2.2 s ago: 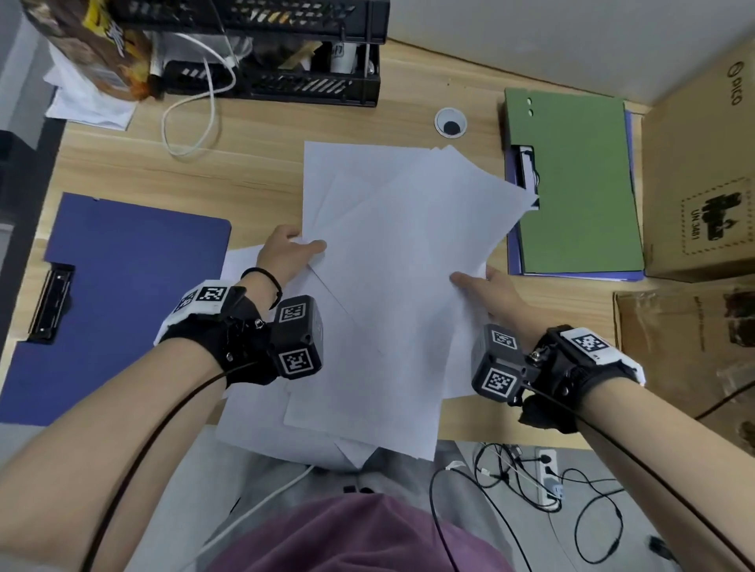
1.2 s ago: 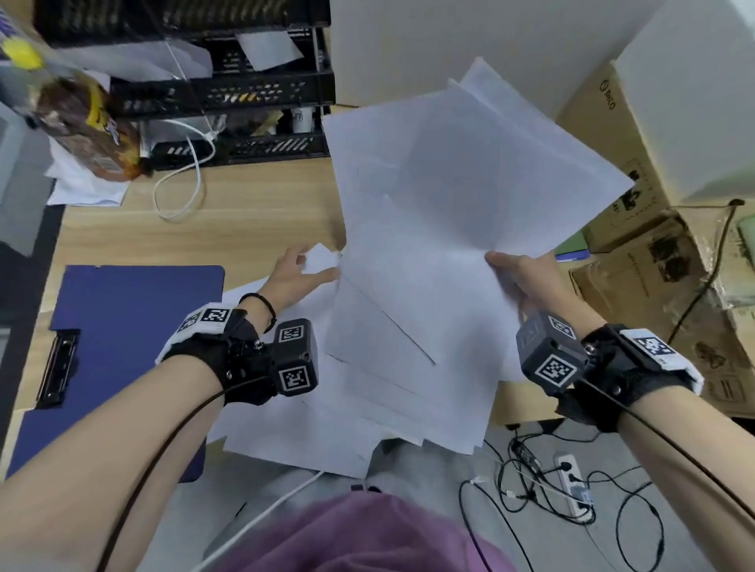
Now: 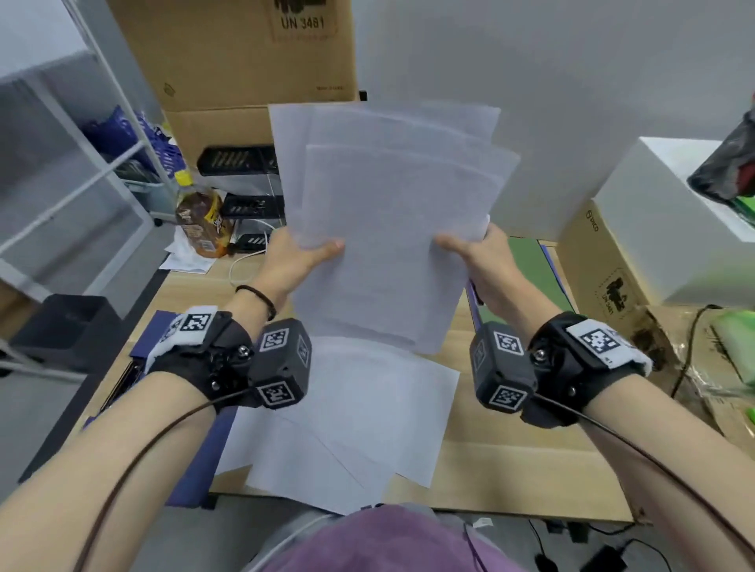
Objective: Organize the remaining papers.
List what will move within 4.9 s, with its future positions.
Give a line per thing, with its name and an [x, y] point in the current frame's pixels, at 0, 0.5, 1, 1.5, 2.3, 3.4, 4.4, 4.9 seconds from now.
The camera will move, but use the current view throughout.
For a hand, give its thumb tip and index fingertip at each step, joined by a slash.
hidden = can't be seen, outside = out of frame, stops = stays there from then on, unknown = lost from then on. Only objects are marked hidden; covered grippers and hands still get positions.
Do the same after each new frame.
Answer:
stack of white papers: [387, 224] [382, 291] [379, 308] [408, 294] [387, 405] [437, 382] [377, 406] [315, 399]
left hand: [342, 246]/[334, 225] [346, 287]/[344, 261] [340, 307]/[334, 282] [307, 305]/[309, 289] [281, 391]/[288, 387] [339, 345]/[352, 342] [346, 380]/[344, 369] [260, 394]/[256, 391]
right hand: [434, 245]/[439, 223] [422, 303]/[419, 274] [424, 319]/[426, 292] [445, 281]/[446, 276] [392, 355]/[403, 355] [475, 367]/[471, 366] [424, 402]/[419, 394] [359, 335]/[358, 336]

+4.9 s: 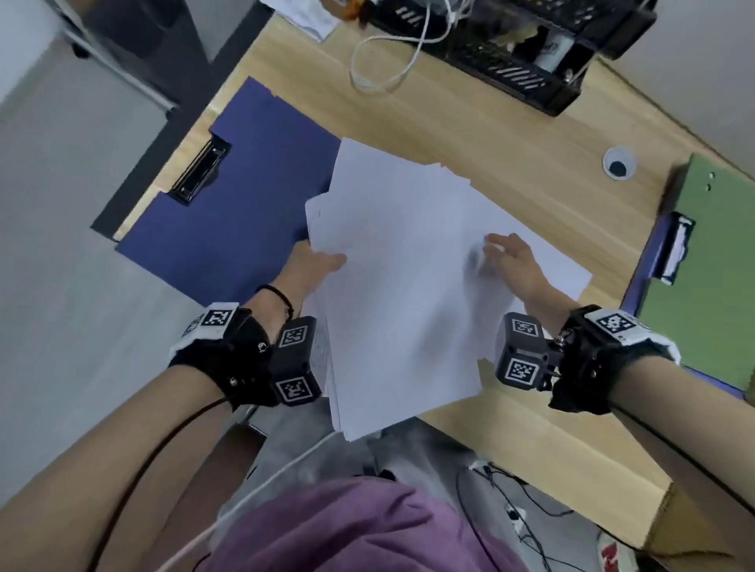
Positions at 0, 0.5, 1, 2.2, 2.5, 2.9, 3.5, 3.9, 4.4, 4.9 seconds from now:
stack of white papers: [401, 289] [449, 285] [451, 278] [495, 288] [510, 278] [676, 236] [618, 286] [599, 298] [640, 291] [702, 261]
left hand: [346, 257]/[341, 246] [412, 236]/[418, 232] [402, 232]/[397, 221] [487, 247]/[496, 222] [472, 237]/[479, 207] [597, 196]/[615, 138] [576, 249]/[606, 207] [543, 234]/[588, 192] [595, 232]/[646, 187] [634, 243]/[676, 203]
right hand: [486, 242]/[481, 238] [508, 276]/[507, 281] [528, 283]/[529, 284] [517, 314]/[547, 317] [540, 324]/[543, 318] [713, 304]/[727, 285] [674, 331]/[703, 290] [698, 327]/[721, 278] [746, 295]/outside [738, 294]/[752, 266]

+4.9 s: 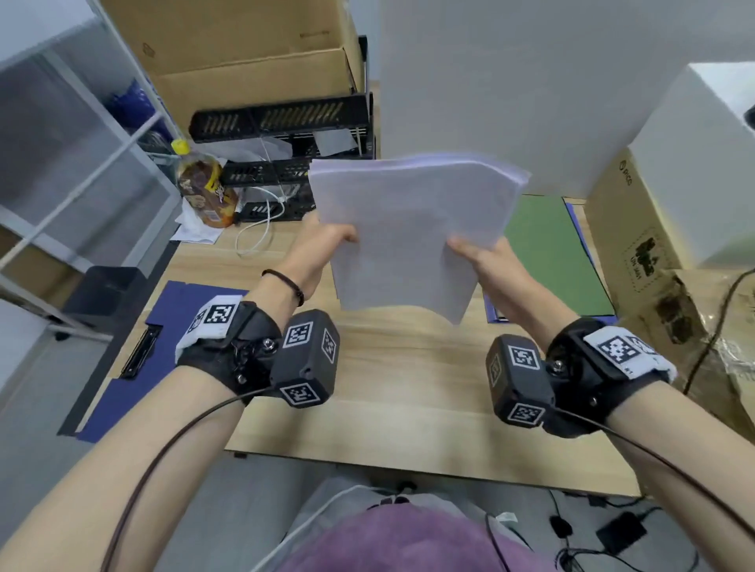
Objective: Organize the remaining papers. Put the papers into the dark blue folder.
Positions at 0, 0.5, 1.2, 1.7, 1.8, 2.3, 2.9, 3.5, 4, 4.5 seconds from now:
stack of white papers: [407, 236] [412, 270] [373, 310] [390, 223] [391, 292] [396, 244] [408, 207] [369, 321] [275, 345] [228, 346]
left hand: [356, 243]/[365, 218] [365, 268]/[358, 240] [319, 281]/[316, 269] [325, 239]/[313, 214] [330, 309]/[322, 288] [325, 257]/[319, 233] [329, 239]/[333, 246] [340, 321]/[341, 304] [235, 327]/[244, 321] [143, 365]/[151, 349]
right hand: [447, 243]/[443, 227] [454, 271]/[446, 272] [455, 324]/[448, 310] [452, 255]/[450, 236] [452, 317]/[448, 294] [463, 259]/[461, 244] [473, 248]/[463, 240] [424, 315]/[414, 327] [301, 342]/[301, 343] [242, 337]/[247, 341]

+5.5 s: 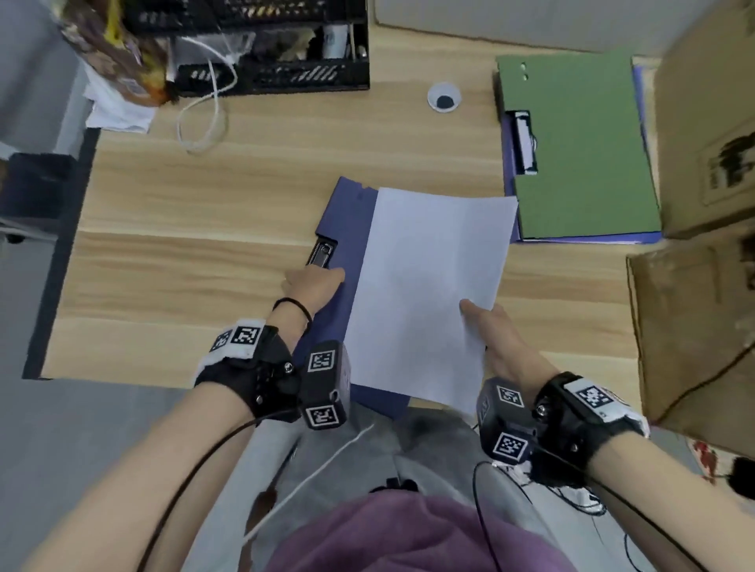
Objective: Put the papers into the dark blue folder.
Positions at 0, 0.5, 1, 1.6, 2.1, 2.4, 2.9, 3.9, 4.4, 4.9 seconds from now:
stack of white papers: [427, 295] [438, 201] [330, 251] [301, 289] [410, 284] [429, 305] [413, 294] [416, 298] [416, 296] [406, 293]
dark blue clip folder: [354, 289] [404, 351] [316, 270] [305, 280] [315, 281] stops
left hand: [339, 277]/[336, 284] [347, 280]/[354, 281] [229, 274]/[250, 271] [189, 313]/[194, 287] [302, 302]/[309, 290] [324, 292]/[320, 287] [326, 281]/[320, 289] [347, 282]/[316, 265] [332, 269]/[321, 273] [330, 271]/[321, 273]
right hand: [460, 303]/[452, 298] [491, 221]/[470, 217] [323, 297]/[323, 293] [310, 280]/[307, 280] [434, 289]/[429, 287] [461, 300]/[453, 297] [447, 283]/[441, 290] [455, 294]/[445, 294] [455, 291]/[443, 289] [442, 287]/[432, 286]

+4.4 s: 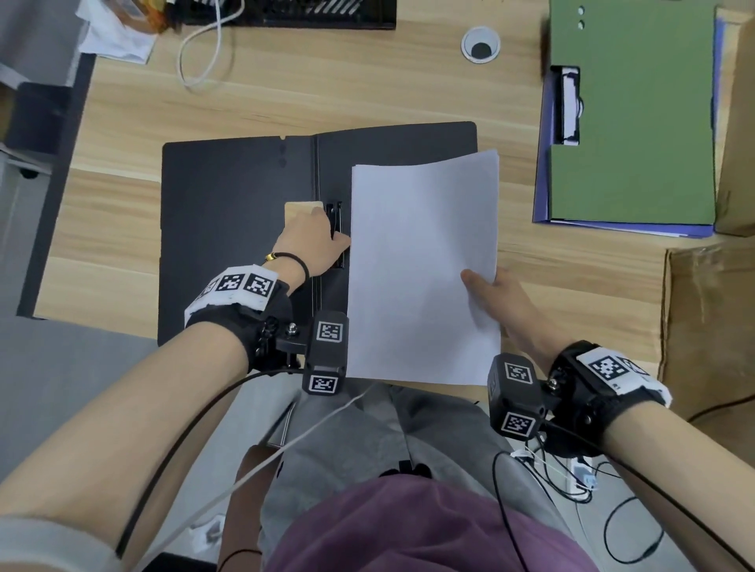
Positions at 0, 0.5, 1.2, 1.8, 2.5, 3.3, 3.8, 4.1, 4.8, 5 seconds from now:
stack of white papers: [425, 271] [415, 267] [419, 263] [410, 259] [405, 245] [412, 249] [415, 242] stops
dark blue clip folder: [319, 242] [319, 241] [319, 241] [324, 237] [323, 237] [321, 239] [328, 243] [325, 242] [242, 224] [318, 241]
left hand: [336, 233]/[324, 236] [334, 235]/[325, 236] [334, 230]/[323, 229] [342, 234]/[325, 227] [339, 236]/[325, 228] [329, 246]/[326, 231] [220, 263]/[194, 241] [206, 257]/[181, 235] [137, 167]/[141, 169] [261, 157]/[300, 167]
right hand: [468, 270]/[456, 267] [454, 264]/[443, 263] [459, 264]/[447, 260] [445, 258]/[436, 255] [445, 245]/[439, 256] [466, 240]/[458, 232] [364, 246]/[361, 237] [342, 247]/[342, 237] [324, 231]/[338, 224] [347, 189]/[324, 215]

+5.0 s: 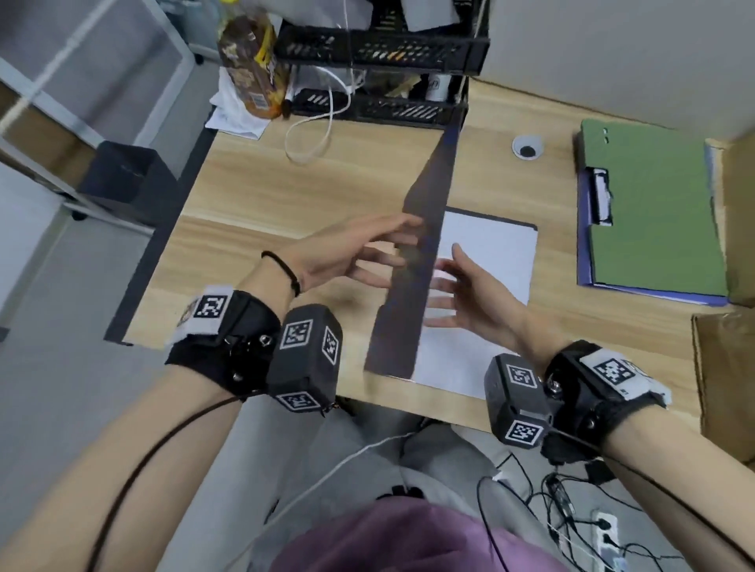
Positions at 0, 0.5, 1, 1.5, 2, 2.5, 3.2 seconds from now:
dark blue clip folder: [431, 283] [485, 311] [463, 320] [495, 223] [616, 193] [652, 201] [669, 190]
left hand: [401, 216]/[419, 226] [467, 303]/[472, 296] [398, 309]/[400, 301] [431, 222]/[439, 221] [550, 192]/[554, 177] [589, 216]/[606, 192] [604, 205]/[592, 188]
right hand: [446, 245]/[416, 265] [557, 337]/[557, 344] [525, 357]/[519, 351] [528, 330]/[515, 332] [604, 286]/[593, 289] [643, 284]/[626, 287] [651, 269]/[638, 278]

